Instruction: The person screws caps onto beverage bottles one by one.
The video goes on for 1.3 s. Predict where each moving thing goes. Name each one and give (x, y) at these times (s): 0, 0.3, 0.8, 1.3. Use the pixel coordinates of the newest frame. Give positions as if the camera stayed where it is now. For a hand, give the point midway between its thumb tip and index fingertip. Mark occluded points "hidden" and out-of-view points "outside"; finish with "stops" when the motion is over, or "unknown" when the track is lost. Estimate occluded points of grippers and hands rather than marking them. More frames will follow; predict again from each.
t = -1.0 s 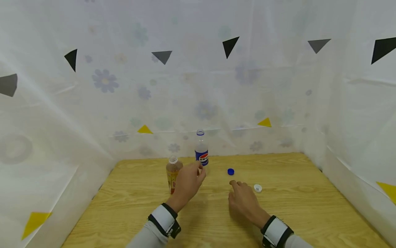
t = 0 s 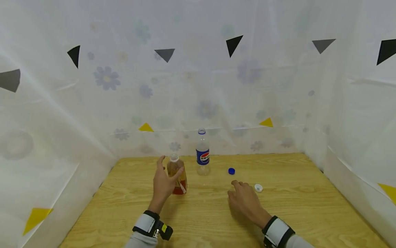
left hand: (175, 162) (179, 166) (178, 167) (181, 169)

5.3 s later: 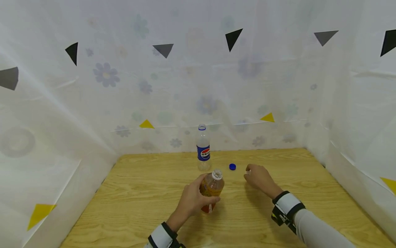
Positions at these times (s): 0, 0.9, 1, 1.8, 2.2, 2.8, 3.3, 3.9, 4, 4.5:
white bottle cap: (247, 172) (235, 172) (235, 173) (227, 164) (219, 170) stops
right hand: (247, 174) (235, 174) (234, 175) (226, 165) (218, 171) (217, 172) (220, 175) (221, 175) (221, 175) (217, 174)

